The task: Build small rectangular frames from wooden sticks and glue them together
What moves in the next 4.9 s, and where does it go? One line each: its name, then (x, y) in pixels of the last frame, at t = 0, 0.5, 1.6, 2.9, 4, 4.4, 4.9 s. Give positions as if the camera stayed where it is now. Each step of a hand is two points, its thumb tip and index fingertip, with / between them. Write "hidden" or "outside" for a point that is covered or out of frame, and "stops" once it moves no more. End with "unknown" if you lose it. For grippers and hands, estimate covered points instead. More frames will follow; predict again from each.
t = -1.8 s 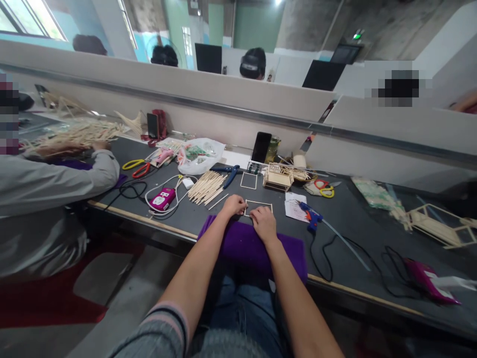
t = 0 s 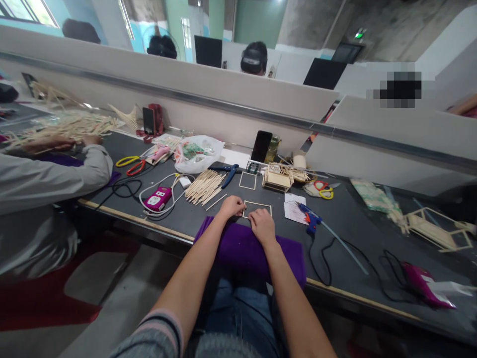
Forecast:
left hand: (245, 207)/(244, 210) (245, 207)/(244, 211) (245, 206)/(243, 208) (236, 191)/(235, 199) (233, 197)/(235, 196) (233, 197)/(235, 196) (241, 202)/(243, 203)
right hand: (249, 216)/(249, 219) (249, 216)/(249, 219) (249, 216)/(249, 219) (260, 203)/(257, 203) (257, 202)/(257, 203) (259, 203)/(259, 204) (256, 201)/(255, 204)

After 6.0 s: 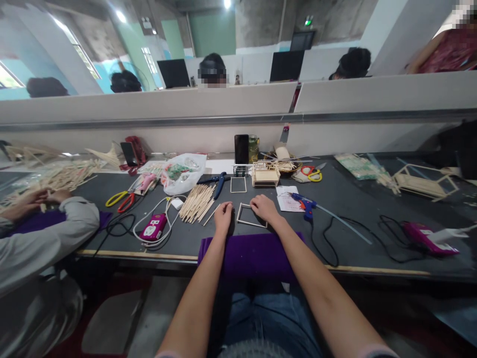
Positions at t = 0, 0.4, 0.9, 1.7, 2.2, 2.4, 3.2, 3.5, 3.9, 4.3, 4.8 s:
left hand: (230, 204)/(233, 203) (228, 200)/(232, 201) (240, 206)/(232, 200) stops
right hand: (251, 203)/(251, 207) (257, 201)/(254, 203) (255, 206)/(254, 208) (243, 199)/(242, 199) (247, 197)/(245, 196) (257, 192)/(254, 189) (247, 200)/(245, 201) (246, 201)/(244, 200) (263, 192)/(261, 188) (259, 205)/(259, 203) (256, 207)/(257, 201)

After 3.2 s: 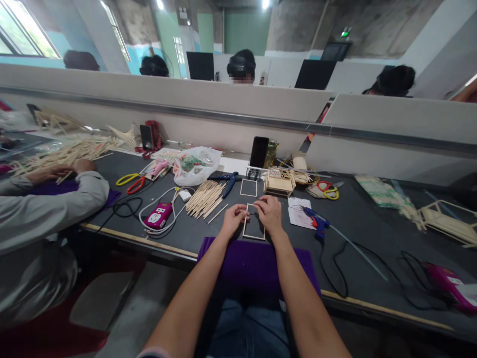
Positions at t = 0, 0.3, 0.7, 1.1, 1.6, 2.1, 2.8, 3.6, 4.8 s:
right hand: (257, 204)/(254, 204) (256, 205)/(254, 204) (275, 200)/(273, 194) (268, 212)/(268, 210) (265, 214)/(267, 207) (265, 213)/(267, 206) (266, 213)/(266, 207) (264, 212)/(268, 203) (269, 215)/(265, 214)

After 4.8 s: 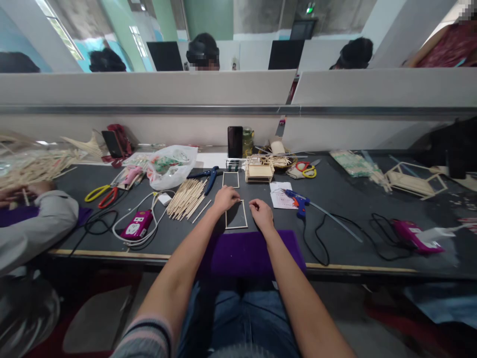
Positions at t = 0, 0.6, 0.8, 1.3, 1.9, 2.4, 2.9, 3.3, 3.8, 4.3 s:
left hand: (238, 199)/(239, 199) (237, 199)/(239, 201) (235, 197)/(238, 197) (217, 213)/(218, 211) (221, 214)/(222, 214) (221, 215)/(224, 215) (222, 215)/(224, 217) (230, 213)/(225, 218) stops
right hand: (252, 205)/(248, 204) (252, 205)/(248, 205) (253, 204)/(249, 203) (246, 223)/(245, 224) (242, 227)/(240, 226) (241, 228)/(239, 228) (249, 210)/(249, 214) (245, 207)/(246, 212) (249, 207)/(248, 210) (249, 207)/(249, 210)

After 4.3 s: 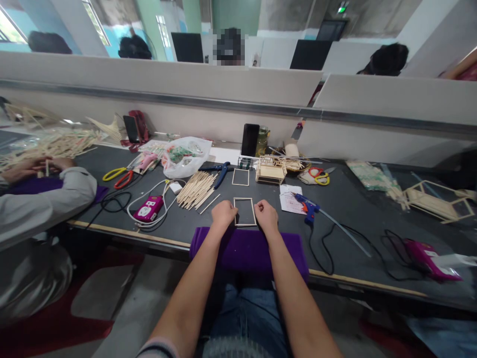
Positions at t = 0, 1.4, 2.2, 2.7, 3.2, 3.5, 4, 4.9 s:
rectangular wooden stick frame: (244, 212) (244, 212) (245, 213) (252, 210) (254, 208) (252, 213) (255, 217) (252, 215)
left hand: (233, 210)/(232, 212) (234, 212)/(232, 216) (234, 214)/(233, 217) (234, 206)/(233, 212) (237, 201)/(240, 200) (236, 208)/(238, 204) (234, 210)/(237, 209) (237, 216)/(238, 212)
right hand: (257, 206)/(256, 208) (253, 207)/(252, 208) (254, 206)/(253, 208) (253, 199)/(253, 201) (252, 200)/(251, 199) (252, 203)/(251, 204) (253, 205)/(252, 208) (248, 204)/(247, 206)

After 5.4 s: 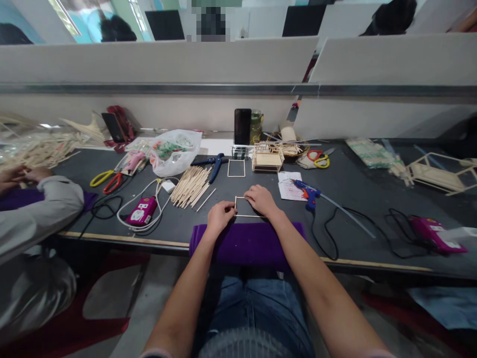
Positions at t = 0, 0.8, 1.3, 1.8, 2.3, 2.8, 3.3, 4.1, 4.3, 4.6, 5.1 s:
left hand: (234, 209)/(236, 205) (234, 209)/(235, 205) (234, 209)/(235, 205) (234, 209)/(235, 205) (233, 207)/(235, 207) (235, 207)/(234, 213) (236, 206)/(234, 212) (228, 202)/(229, 207) (227, 202)/(228, 207) (224, 200)/(225, 205) (223, 199)/(224, 203)
right hand: (246, 196)/(245, 199) (244, 216)/(245, 217) (244, 216)/(245, 218) (244, 216)/(246, 218) (260, 205)/(257, 208) (266, 202)/(268, 209) (263, 202)/(266, 209) (240, 191)/(238, 193) (240, 187)/(239, 189) (239, 190)/(238, 192) (243, 185)/(241, 188)

